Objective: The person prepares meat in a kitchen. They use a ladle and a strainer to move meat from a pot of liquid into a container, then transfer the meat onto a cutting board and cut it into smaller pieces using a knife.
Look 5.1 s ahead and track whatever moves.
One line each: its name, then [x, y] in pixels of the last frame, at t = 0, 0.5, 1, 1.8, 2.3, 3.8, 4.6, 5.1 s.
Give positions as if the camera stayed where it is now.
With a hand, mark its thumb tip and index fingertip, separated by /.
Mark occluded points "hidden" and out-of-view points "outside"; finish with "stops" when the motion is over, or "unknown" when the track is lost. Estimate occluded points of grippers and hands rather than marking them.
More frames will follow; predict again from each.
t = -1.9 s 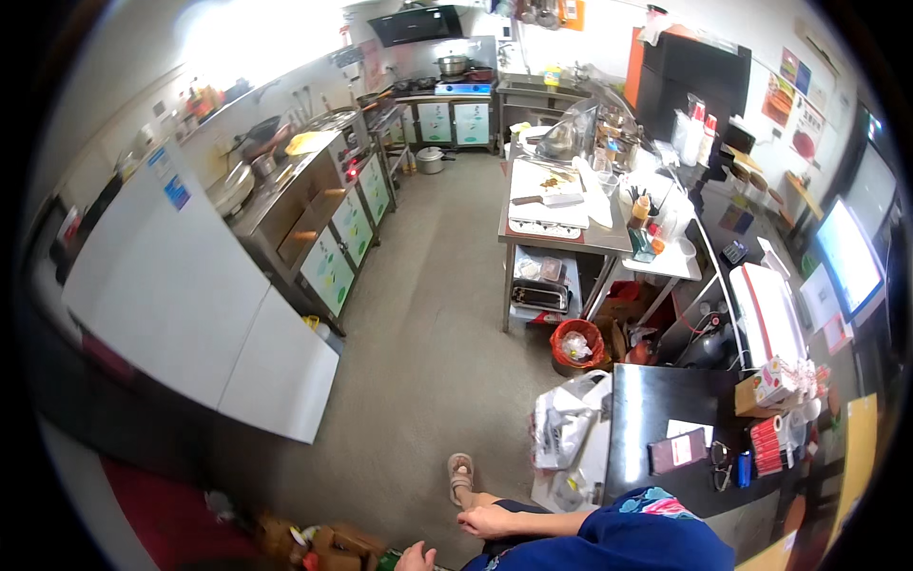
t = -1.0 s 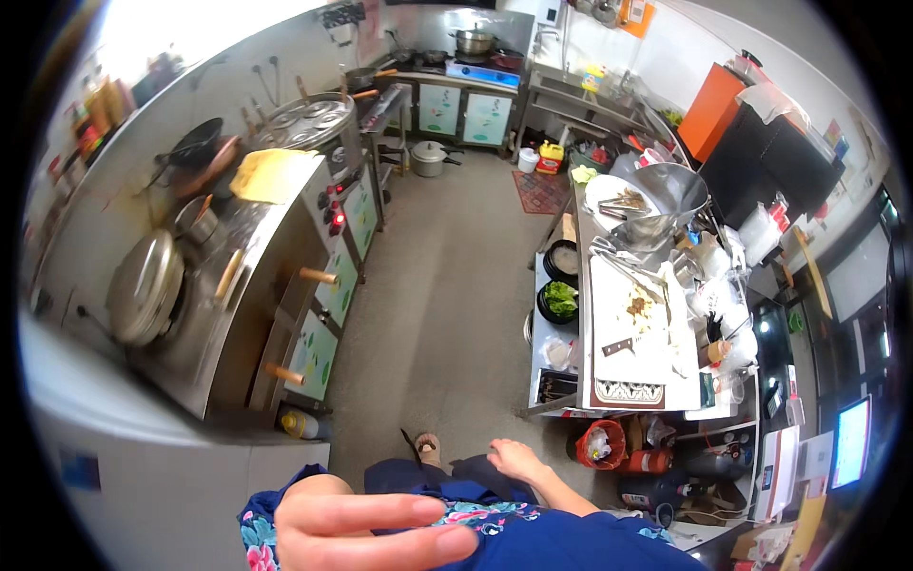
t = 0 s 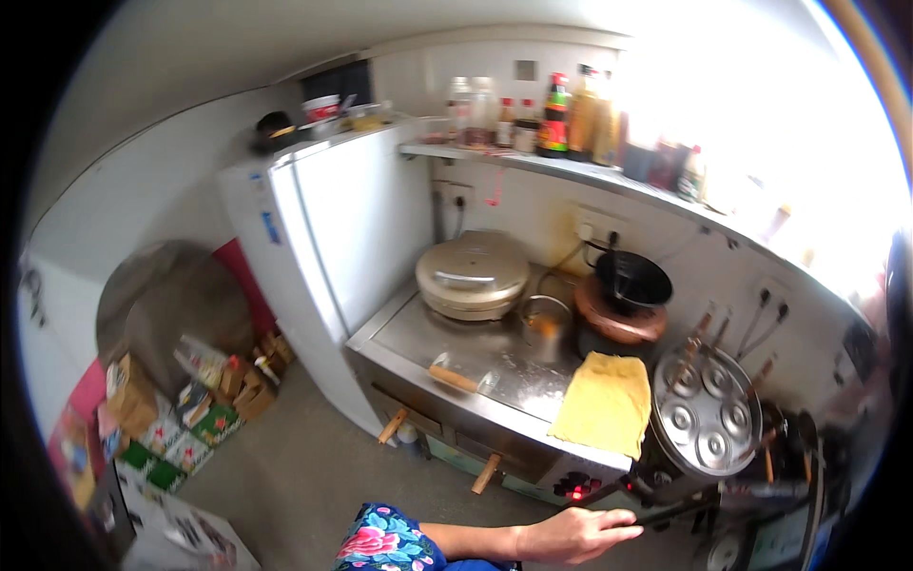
left hand: [610, 546]/[638, 533] outside outside outside outside unknown
right hand: outside [608, 564]/[611, 559] outside outside outside outside outside outside

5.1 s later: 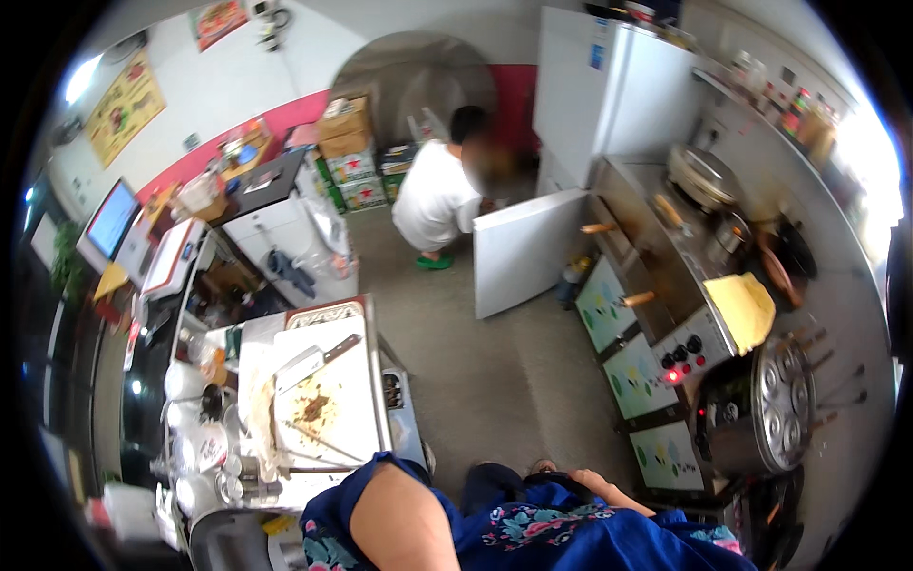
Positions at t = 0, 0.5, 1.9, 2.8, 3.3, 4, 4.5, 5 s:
left hand: [536, 498]/[551, 489] [528, 497]/[542, 488] [569, 510]/[563, 487] [697, 511]/[700, 497] [753, 506]/[759, 497] [761, 496]/[770, 482] [758, 488]/[763, 476] [779, 481]/[779, 476]
right hand: [561, 483]/[560, 483] [565, 485]/[564, 486] [596, 528]/[594, 530] [776, 519]/[762, 510] [768, 513]/[752, 521] [768, 512]/[755, 505] [759, 508]/[744, 519] [769, 526]/[772, 518]

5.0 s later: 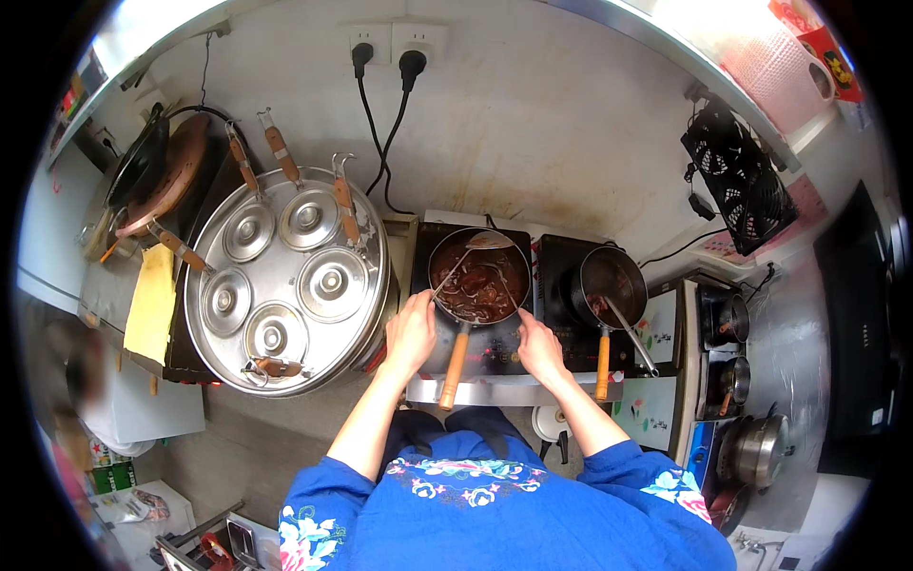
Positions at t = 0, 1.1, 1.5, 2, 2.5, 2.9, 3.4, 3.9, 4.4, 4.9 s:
metal ladle: [505, 287] [492, 296] [533, 305] [515, 307] [490, 257] [517, 272] [525, 306] [498, 317] [524, 278] [518, 284]
metal mesh strainer: [461, 261] [440, 282] [447, 285] [441, 281] [445, 287] [442, 288] [443, 285] [440, 283] stops
left hand: [430, 306]/[428, 294] [413, 326]/[411, 316] [418, 328]/[416, 317] [413, 328]/[412, 317] [411, 338]/[409, 326] [411, 339]/[409, 327] [411, 335]/[409, 322] [409, 333]/[407, 320] stops
right hand: [523, 331]/[523, 309] [542, 324]/[525, 303] [580, 341]/[569, 324] [554, 338]/[546, 321] [526, 282]/[517, 270] [543, 292]/[536, 281] [565, 336]/[555, 324] [533, 354]/[524, 337] [550, 309]/[543, 296] [544, 303]/[536, 294]

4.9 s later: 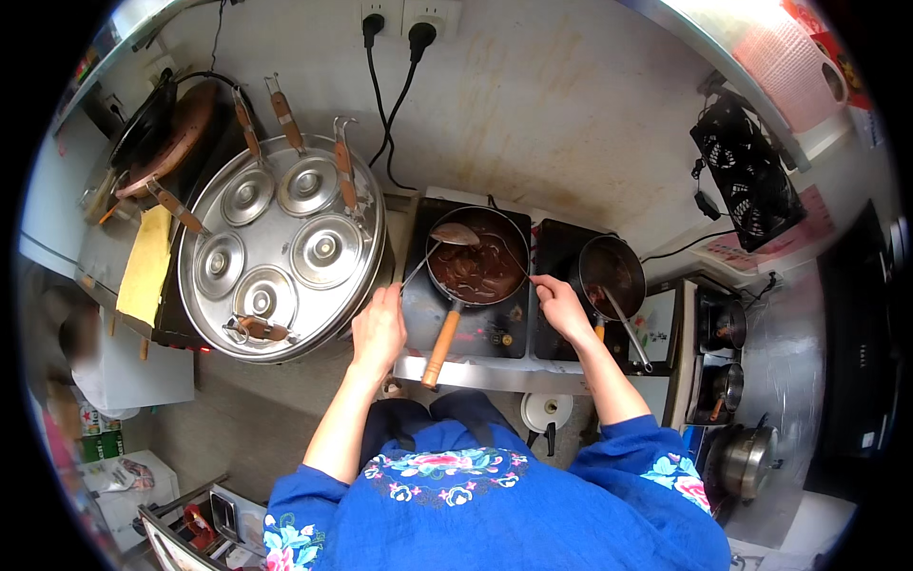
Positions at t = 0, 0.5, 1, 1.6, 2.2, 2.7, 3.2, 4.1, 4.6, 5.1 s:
metal ladle: [515, 263] [497, 285] [494, 300] [513, 262] [482, 289] [533, 297] [515, 263] [483, 274] [509, 305] [485, 283]
right hand: [541, 286]/[534, 277] [530, 326]/[522, 312] [525, 341]/[518, 325] [539, 303]/[532, 287] [536, 325]/[516, 301] [578, 332]/[566, 316] [551, 303]/[543, 287] [527, 310]/[516, 295] [557, 344]/[544, 328] [520, 327]/[511, 310]

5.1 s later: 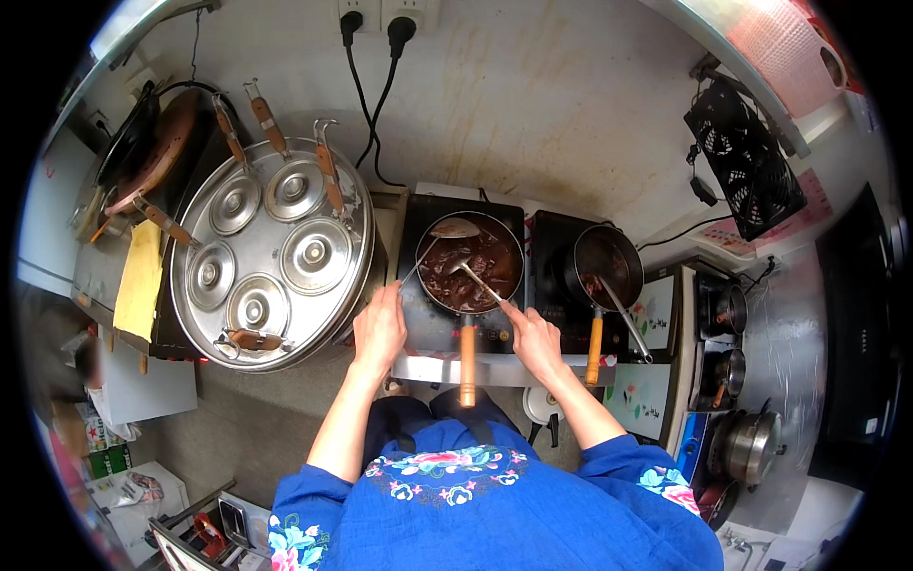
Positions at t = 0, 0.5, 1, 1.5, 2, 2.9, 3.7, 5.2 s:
metal ladle: [478, 280] [513, 256] [478, 281] [491, 307] [478, 283] [499, 297] [513, 270] [523, 276]
right hand: [516, 323]/[506, 306] [528, 295]/[523, 283] [515, 331]/[507, 312] [528, 352]/[518, 333] [521, 329]/[510, 309] [544, 345]/[532, 325] [547, 315]/[539, 298] [555, 325]/[547, 304]

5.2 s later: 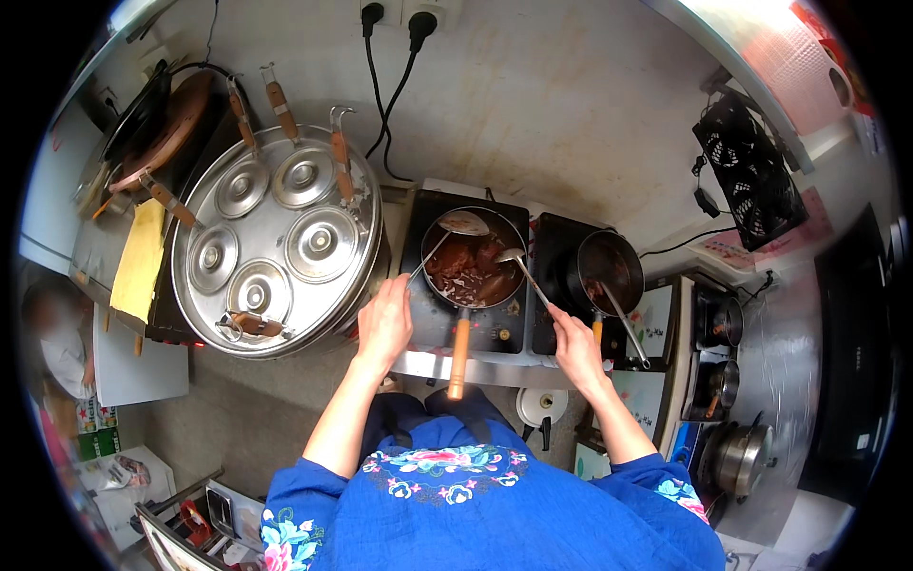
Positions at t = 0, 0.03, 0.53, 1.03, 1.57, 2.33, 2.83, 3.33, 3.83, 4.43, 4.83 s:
metal ladle: [528, 276] [528, 274] [478, 283] [522, 257] [510, 287] [512, 283] [475, 269] [468, 269] [516, 277] [516, 267] [519, 267]
right hand: [557, 326]/[550, 305] [558, 326]/[551, 306] [507, 331]/[500, 314] [542, 304]/[537, 287] [538, 331]/[532, 315] [541, 304]/[528, 301] [509, 307]/[501, 290] [513, 311]/[494, 282] [557, 323]/[546, 302] [541, 314]/[535, 294] [537, 302]/[534, 287]

